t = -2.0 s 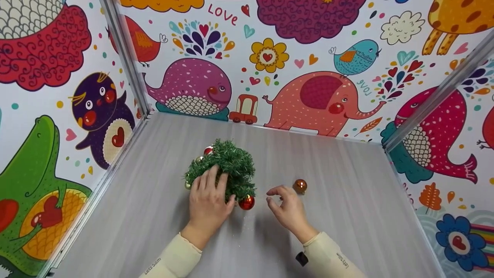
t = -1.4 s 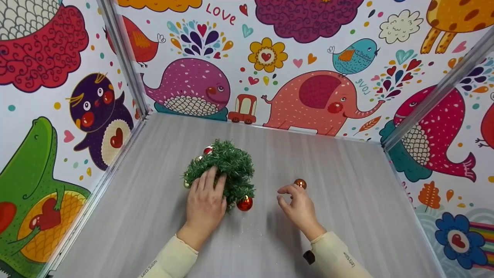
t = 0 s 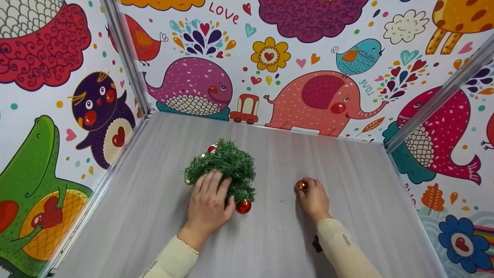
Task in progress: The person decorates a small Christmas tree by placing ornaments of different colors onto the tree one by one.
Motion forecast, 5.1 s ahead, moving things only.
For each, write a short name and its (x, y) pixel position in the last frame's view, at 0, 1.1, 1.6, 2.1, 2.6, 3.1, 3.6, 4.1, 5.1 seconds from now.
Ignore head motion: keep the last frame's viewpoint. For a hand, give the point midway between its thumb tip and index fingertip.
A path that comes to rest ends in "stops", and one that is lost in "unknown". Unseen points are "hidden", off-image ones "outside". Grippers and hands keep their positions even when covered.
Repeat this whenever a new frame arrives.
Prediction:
shiny bronze ball ornament: (302, 186) (302, 186) (302, 186) (303, 187) (303, 187) (303, 187) (303, 187) (298, 186) (273, 187)
left hand: (231, 190) (244, 196) (241, 198) (230, 201) (222, 203) (214, 203) (209, 202) (212, 201) (216, 199)
right hand: (302, 189) (301, 190) (302, 190) (302, 190) (303, 190) (303, 190) (303, 190) (298, 190) (272, 191)

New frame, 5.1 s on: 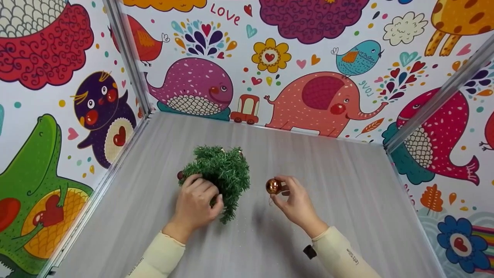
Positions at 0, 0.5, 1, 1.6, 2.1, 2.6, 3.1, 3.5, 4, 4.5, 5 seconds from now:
shiny bronze ball ornament: (273, 186) (266, 188) (261, 189) (253, 190) (252, 191) (250, 197) (232, 214) (238, 213) (238, 211) (247, 202) (248, 197)
left hand: (217, 198) (217, 199) (220, 199) (232, 203) (236, 202) (233, 198) (234, 198) (235, 197) (236, 197) (233, 192) (232, 189)
right hand: (272, 191) (265, 193) (260, 193) (253, 195) (253, 195) (251, 200) (247, 202) (242, 203) (239, 203) (242, 192) (242, 188)

